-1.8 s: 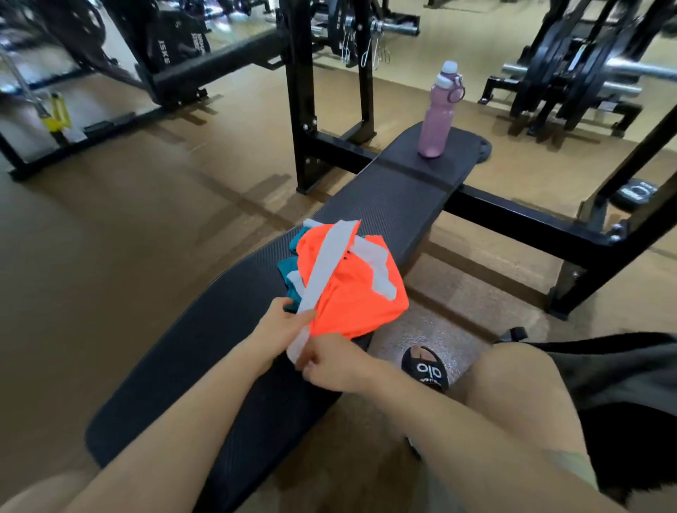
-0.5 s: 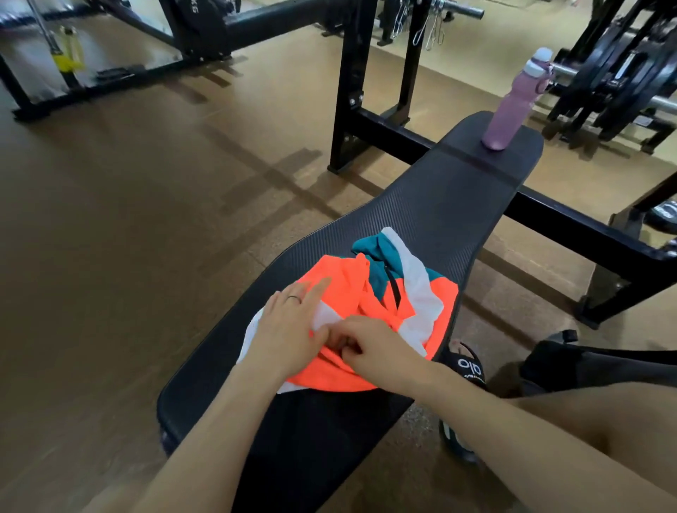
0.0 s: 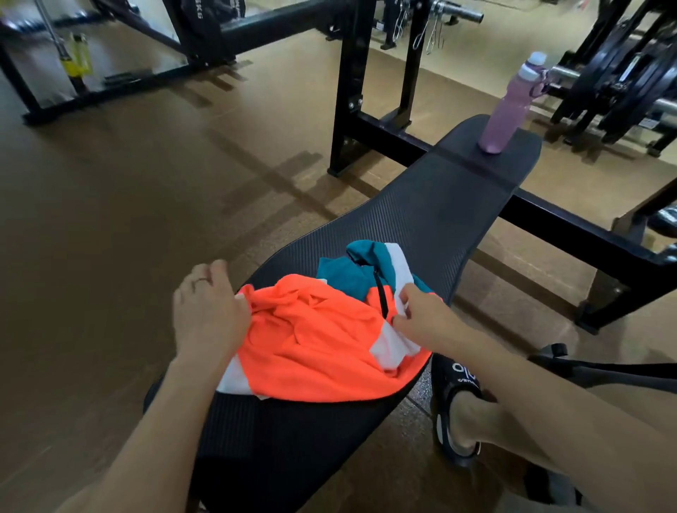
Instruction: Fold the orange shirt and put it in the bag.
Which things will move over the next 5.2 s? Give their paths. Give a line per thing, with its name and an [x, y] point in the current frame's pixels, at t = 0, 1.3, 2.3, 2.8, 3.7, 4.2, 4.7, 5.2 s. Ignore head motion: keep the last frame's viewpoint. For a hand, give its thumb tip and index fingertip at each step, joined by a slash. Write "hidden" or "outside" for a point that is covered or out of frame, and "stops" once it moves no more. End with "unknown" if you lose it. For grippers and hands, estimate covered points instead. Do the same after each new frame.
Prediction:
orange, teal and white shirt: [323, 333] [336, 389] [396, 391] [401, 392] [388, 351] [368, 307] [363, 313] [354, 305]
left hand: [238, 301]/[217, 276] [350, 340]/[354, 290] [376, 309]/[393, 318] [380, 335]/[383, 302] [362, 246]/[350, 238] [373, 218]/[343, 189] [318, 295]/[304, 284] [279, 277]/[263, 252]
right hand: [397, 317]/[404, 309] [393, 342]/[404, 338] [436, 364]/[424, 326] [487, 309]/[489, 294] [465, 312]/[449, 286] [443, 262]/[458, 242] [398, 281]/[390, 253] [385, 296]/[387, 256]

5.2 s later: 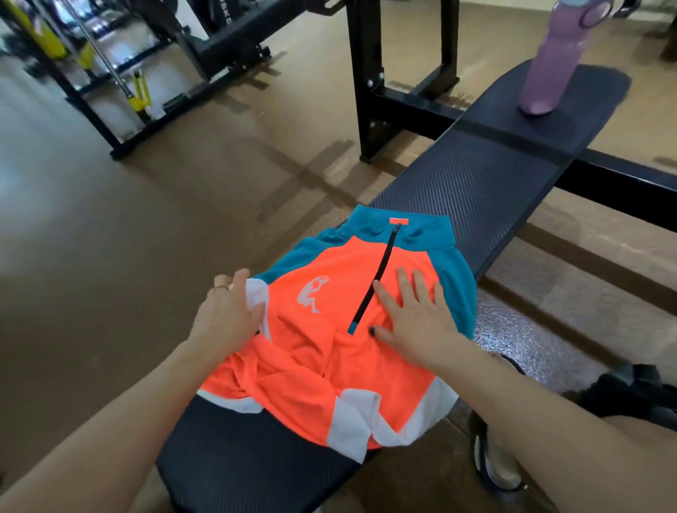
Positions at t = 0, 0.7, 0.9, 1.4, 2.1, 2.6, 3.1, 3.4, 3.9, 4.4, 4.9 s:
orange, teal and white shirt: [338, 333] [353, 345] [339, 369] [323, 393] [294, 396] [277, 383] [282, 387] [283, 388] [281, 384] [300, 387] [306, 394]
left hand: [259, 307]/[246, 281] [207, 471]/[210, 457] outside/[206, 502] [190, 447]/[173, 413] [180, 409]/[169, 397] [163, 399]/[152, 403] [163, 396]/[144, 405] [147, 387]/[138, 380] [135, 404]/[144, 390] [295, 487]/[300, 422] outside/[307, 447]
right hand: [371, 324]/[376, 276] [290, 449]/[295, 443] outside outside/[257, 491] [255, 324]/[241, 299] [235, 239]/[239, 230] [252, 279]/[255, 283] [246, 275]/[249, 259] [297, 390]/[302, 349] [413, 424]/[424, 418] [433, 411]/[429, 400]

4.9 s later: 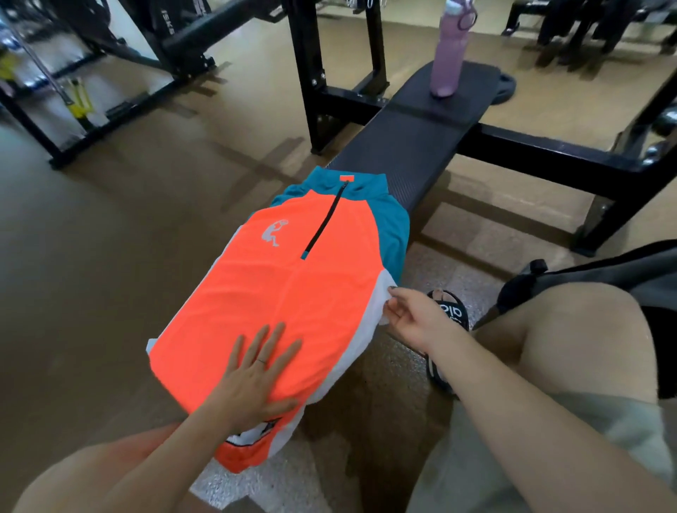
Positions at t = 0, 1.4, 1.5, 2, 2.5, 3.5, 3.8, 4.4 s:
orange, teal and white shirt: [291, 296] [328, 259] [329, 258] [309, 257] [304, 263] [323, 247] [322, 248] [314, 247]
left hand: [300, 399]/[295, 341] [365, 198]/[359, 173] [366, 195]/[360, 171] [407, 265]/[400, 226] [382, 292]/[392, 243] [333, 162]/[329, 164] [327, 157]/[327, 157] [402, 212]/[399, 193]
right hand: [386, 292]/[383, 289] [388, 200]/[393, 177] [397, 192]/[403, 170] [411, 229]/[415, 219] [409, 197]/[410, 184] [370, 207]/[367, 181] [377, 210]/[376, 184] [405, 196]/[428, 189]

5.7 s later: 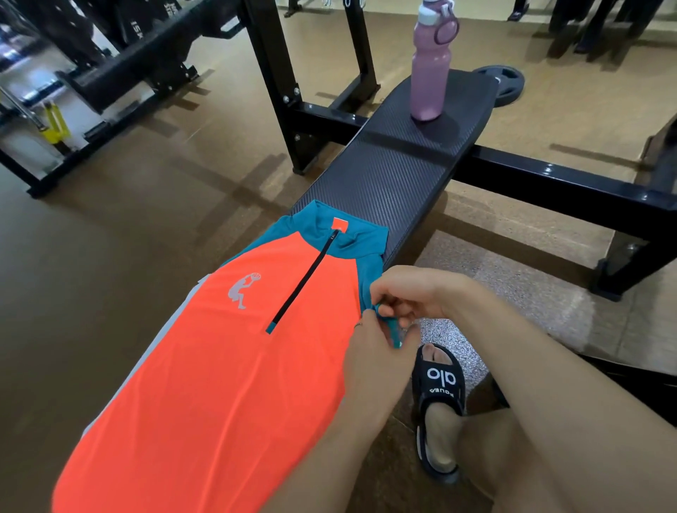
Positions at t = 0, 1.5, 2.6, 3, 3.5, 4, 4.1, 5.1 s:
orange, teal and white shirt: [243, 360] [242, 365] [245, 363] [269, 344] [267, 326] [251, 339] [248, 338] [244, 341]
left hand: [414, 325]/[390, 328] [368, 375]/[351, 397] [256, 340]/[243, 338] [251, 247]/[258, 216] [261, 245]/[262, 238] [226, 256]/[218, 251] [229, 256]/[223, 250] [182, 273]/[180, 261]
right hand: [377, 301]/[377, 301] [388, 286]/[388, 282] [323, 269]/[320, 262] [298, 278]/[286, 261] [296, 278]/[287, 248] [292, 264]/[286, 222] [286, 251]/[273, 213] [276, 243]/[264, 203]

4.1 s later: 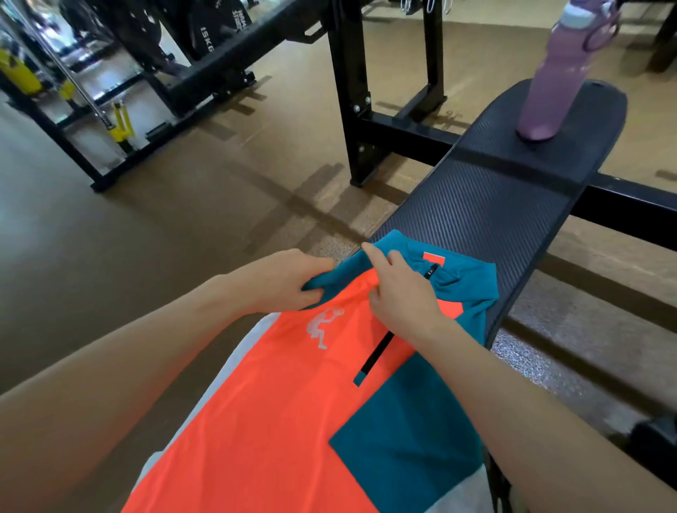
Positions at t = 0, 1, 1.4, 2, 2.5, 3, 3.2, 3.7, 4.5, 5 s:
orange, teal and white shirt: [336, 391] [329, 393] [334, 404] [344, 413] [338, 408] [334, 404] [329, 404] [335, 417] [314, 450] [300, 484]
left hand: [317, 289]/[315, 284] [264, 304]/[263, 290] [251, 369]/[275, 346] [299, 351]/[288, 329] [249, 323]/[254, 325] [276, 330]/[265, 313] [269, 331]/[265, 312] [227, 380]/[245, 336] outside outside
right hand: [380, 287]/[367, 241] [365, 275]/[355, 228] [352, 289]/[347, 275] [351, 324]/[365, 310] [385, 314]/[354, 290] [362, 289]/[358, 256] [360, 282]/[359, 250] [336, 331]/[336, 293] outside outside

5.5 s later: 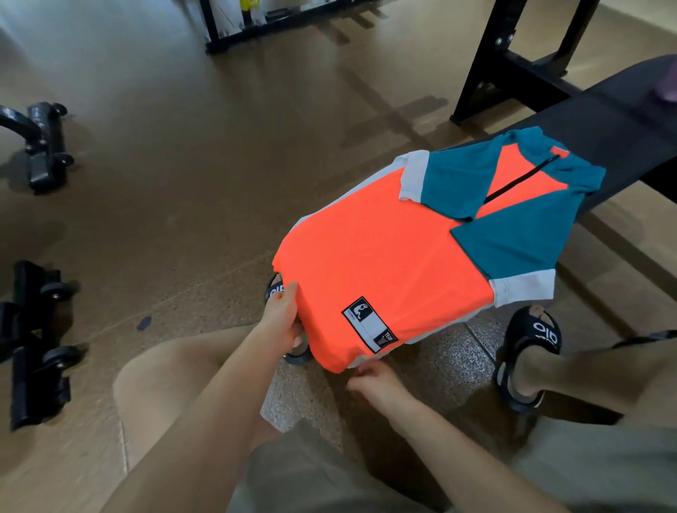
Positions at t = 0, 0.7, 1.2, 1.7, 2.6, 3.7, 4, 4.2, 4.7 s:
orange, teal and white shirt: [428, 243] [431, 243] [433, 241] [443, 233] [489, 220] [503, 212] [497, 207] stops
left hand: [297, 283]/[303, 292] [301, 283]/[303, 288] [287, 277]/[274, 279] [282, 264]/[304, 259] [369, 215]/[389, 191] [494, 92]/[506, 90] [499, 105]/[500, 104] [502, 112]/[499, 109] [502, 114]/[498, 113]
right hand: [348, 388]/[352, 380] [310, 355]/[304, 337] [295, 340]/[276, 314] [310, 297]/[303, 286] [472, 244]/[472, 234] [597, 197]/[587, 192] [605, 177]/[596, 175] [590, 172]/[591, 176] [608, 178]/[606, 175]

